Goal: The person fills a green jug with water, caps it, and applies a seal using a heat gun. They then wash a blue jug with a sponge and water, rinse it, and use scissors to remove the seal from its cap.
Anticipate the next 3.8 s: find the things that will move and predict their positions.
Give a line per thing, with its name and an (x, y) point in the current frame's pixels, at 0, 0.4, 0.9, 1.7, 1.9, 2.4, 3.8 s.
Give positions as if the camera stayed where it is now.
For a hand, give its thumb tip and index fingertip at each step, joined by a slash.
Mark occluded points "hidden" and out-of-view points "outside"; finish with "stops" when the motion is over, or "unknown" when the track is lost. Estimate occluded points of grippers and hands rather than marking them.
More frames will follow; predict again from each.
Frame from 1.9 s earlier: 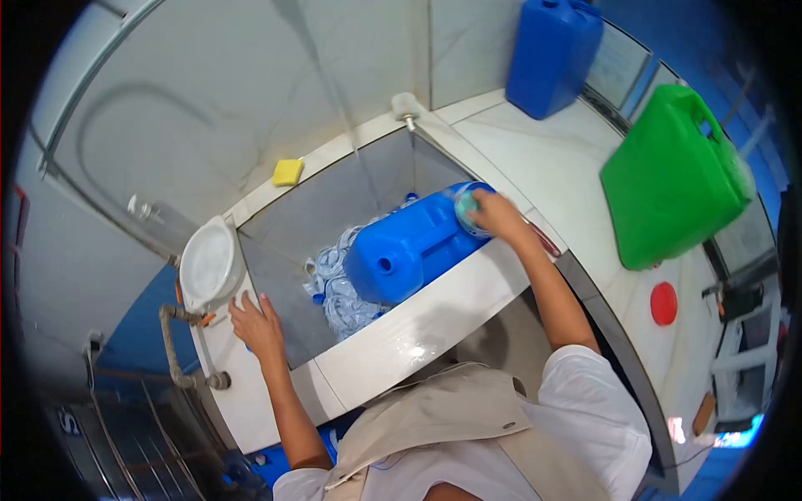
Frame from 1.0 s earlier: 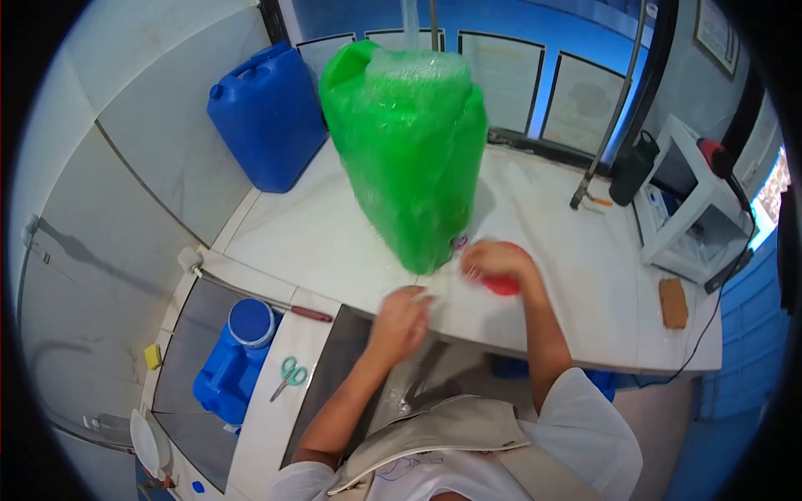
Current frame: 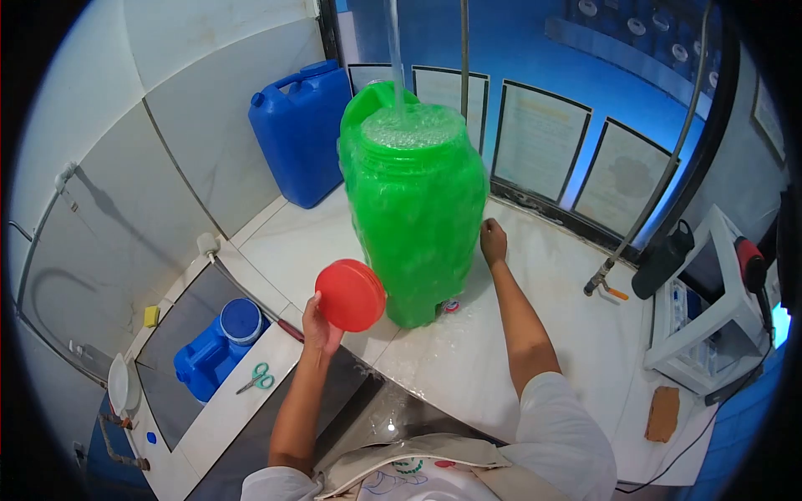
red screw cap: (350, 296) (365, 273) (355, 270) (302, 219) (295, 196) (437, 142) (413, 136)
left hand: (318, 287)/(335, 278) (356, 272)/(355, 266) (339, 254)/(356, 251) (268, 208)/(303, 196) (269, 187)/(294, 175) (437, 133)/(428, 114) (442, 273)/(424, 219)
right hand: (479, 217)/(481, 221) (479, 221)/(480, 221) (473, 212)/(473, 207) (476, 229)/(479, 221) (483, 235)/(486, 228) (444, 104)/(412, 102) (638, 316)/(639, 309)

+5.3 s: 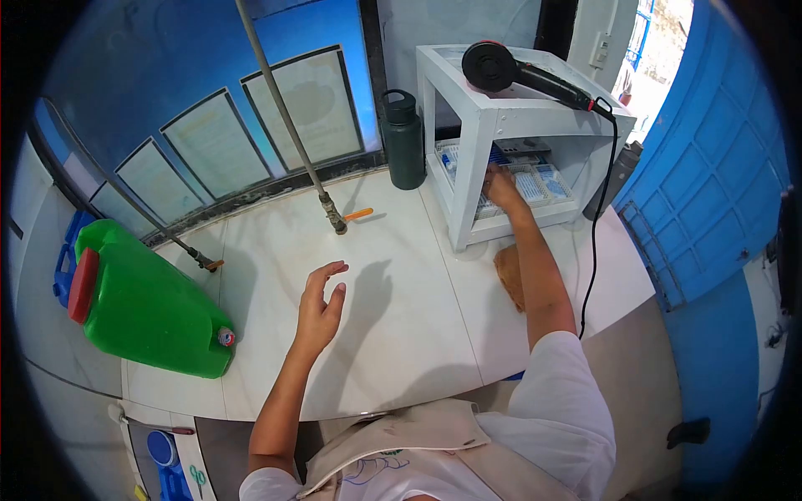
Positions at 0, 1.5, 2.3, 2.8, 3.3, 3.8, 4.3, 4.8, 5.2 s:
wide printed shrink seal band: hidden (70, 320) (78, 294) (79, 299) (87, 289) stops
red and black heat gun: (508, 70) (508, 70) (508, 70) (508, 70) (508, 70) (508, 70) (503, 70) (523, 69) (225, 253)
left hand: (341, 283)/(342, 261) (56, 332)/(56, 310) (59, 307)/(61, 288) (60, 318)/(65, 298) (49, 299)/(63, 274) (44, 323)/(38, 305) (209, 256)/(200, 225) (86, 327)/(75, 309) (76, 322)/(70, 309)
right hand: (477, 182)/(477, 178) (84, 303)/(71, 298) (67, 260)/(70, 235) (65, 261)/(77, 230) (68, 232)/(88, 212) (102, 207)/(119, 187) (533, 82)/(530, 56) (504, 123)/(515, 116) (177, 379)/(181, 338)

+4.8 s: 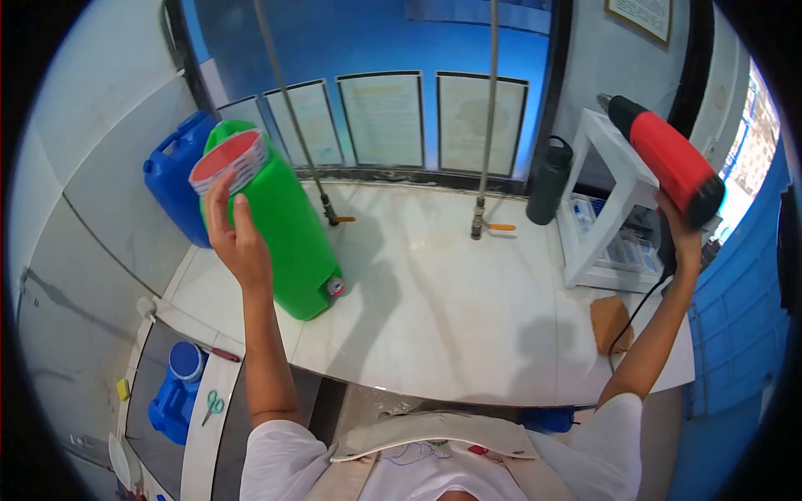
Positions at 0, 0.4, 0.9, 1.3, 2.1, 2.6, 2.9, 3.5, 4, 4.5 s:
red and black heat gun: (667, 160) (471, 199) (394, 194) (352, 109) (253, 104) (379, 93) (377, 88) (377, 273) (301, 289) (384, 108)
left hand: (245, 192)/(240, 167) (199, 189)/(189, 177) (201, 189)/(202, 176) (204, 189)/(201, 173) (204, 197)/(197, 184) (193, 202)/(189, 186) (195, 203)/(193, 187) (171, 226)/(173, 205) (159, 230)/(175, 202) (159, 218)/(171, 188)
right hand: (657, 194)/(660, 191) (436, 273)/(430, 243) (336, 263)/(342, 251) (288, 162)/(308, 164) (183, 179)/(209, 178) (320, 149)/(336, 152) (343, 124)/(350, 131) (315, 332)/(320, 309) (260, 345)/(267, 300) (325, 159)/(340, 156)

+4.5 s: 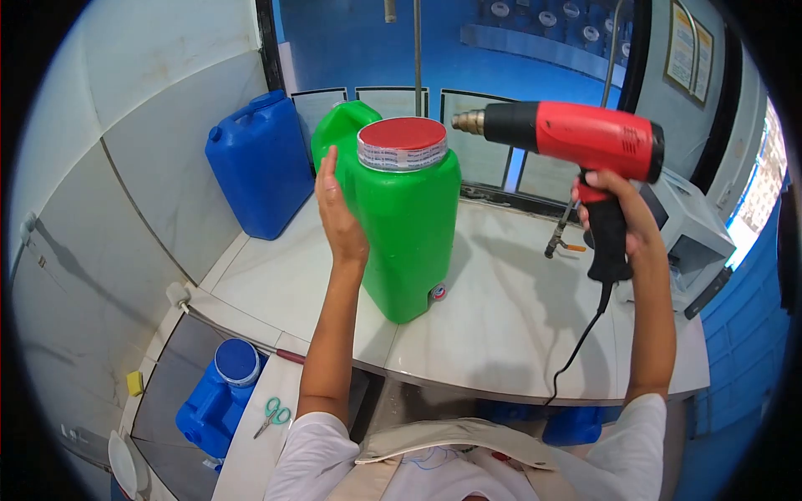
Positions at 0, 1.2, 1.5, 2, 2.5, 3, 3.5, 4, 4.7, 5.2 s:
green jug: (400, 215) (400, 215) (400, 215) (400, 215) (400, 215) (396, 211) (403, 254) (534, 403) outside (475, 494)
red screw cap: (402, 134) (402, 134) (402, 134) (402, 134) (402, 134) (382, 136) (393, 152) (613, 367) outside outside
wide printed shrink seal band: (402, 150) (402, 150) (402, 150) (402, 150) (402, 150) (387, 154) (396, 167) (595, 384) outside outside
red and black heat gun: (583, 142) (554, 140) (680, 233) (692, 190) stops
left hand: (327, 176)/(332, 147) (295, 175)/(325, 149) (412, 131)/(361, 111) (450, 134)/(409, 114) (452, 142)/(416, 113) (370, 125)/(384, 108) (373, 136)/(376, 114) (528, 309)/(554, 271) outside (466, 499)/(463, 498)
right hand: (592, 172)/(582, 172) (561, 221)/(557, 195) (682, 270)/(682, 262) (696, 201)/(700, 194) (696, 190)/(701, 176) (449, 260)/(434, 261) (475, 295)/(455, 297) (573, 407)/(547, 403) outside outside

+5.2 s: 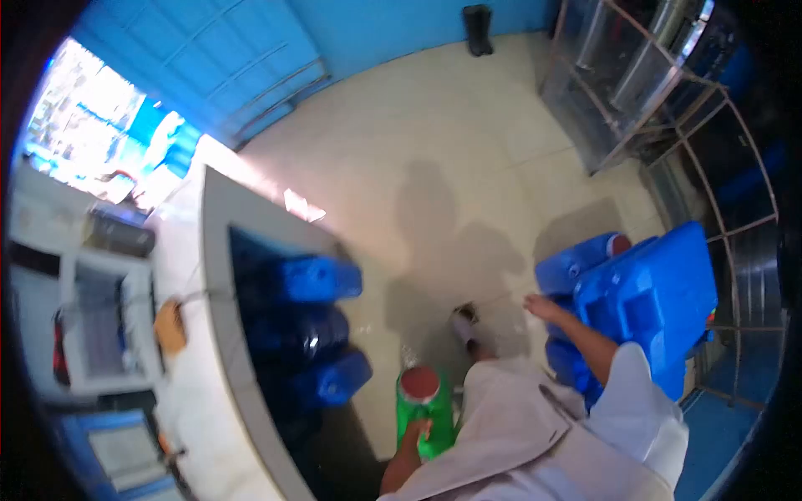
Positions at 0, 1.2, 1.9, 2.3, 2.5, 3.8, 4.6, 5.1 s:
green jug: (425, 411) (394, 235) hidden hidden hidden hidden hidden hidden
red screw cap: (420, 383) (394, 186) hidden hidden hidden hidden hidden hidden
wide printed shrink seal band: (420, 390) (393, 196) hidden hidden hidden hidden hidden hidden
left hand: (433, 418)/(434, 423) (313, 358)/(314, 349) outside outside outside outside outside outside
right hand: (518, 307)/(517, 303) (409, 284)/(411, 286) outside unknown

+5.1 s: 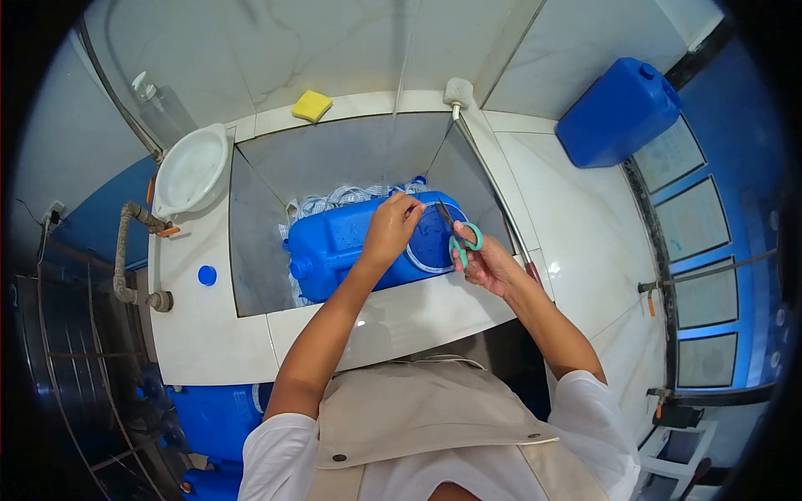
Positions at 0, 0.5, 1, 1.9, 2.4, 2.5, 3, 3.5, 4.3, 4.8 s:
blue jug with wide blue cap: (367, 247) (367, 247) (367, 247) (367, 247) (367, 247) (378, 243) (351, 218) (346, 208) (361, 196) (322, 222)
teal-handled scissors: (457, 237) (452, 229) (432, 196) (406, 197) (469, 193) (490, 195) (524, 160) (467, 287) (471, 284) hidden
yellow sponge: (312, 106) (312, 106) (312, 106) (312, 106) (312, 106) (312, 106) (312, 106) (312, 106) (312, 106) (257, 110)
left hand: (424, 205)/(419, 203) (421, 203)/(417, 205) (420, 206)/(416, 202) (414, 198)/(411, 201) (377, 197)/(370, 204) (387, 216)/(370, 224) (322, 187)/(302, 201) (317, 171)/(300, 193) (364, 156)/(344, 154) (282, 209)/(274, 214)
right hand: (458, 220)/(460, 252) (452, 210)/(465, 244) (425, 191)/(442, 185) (426, 202)/(429, 186) (479, 203)/(485, 197) (495, 202)/(501, 196) (527, 177)/(539, 173) (478, 277)/(474, 267) (368, 84)/(362, 91) (255, 119)/(255, 104)

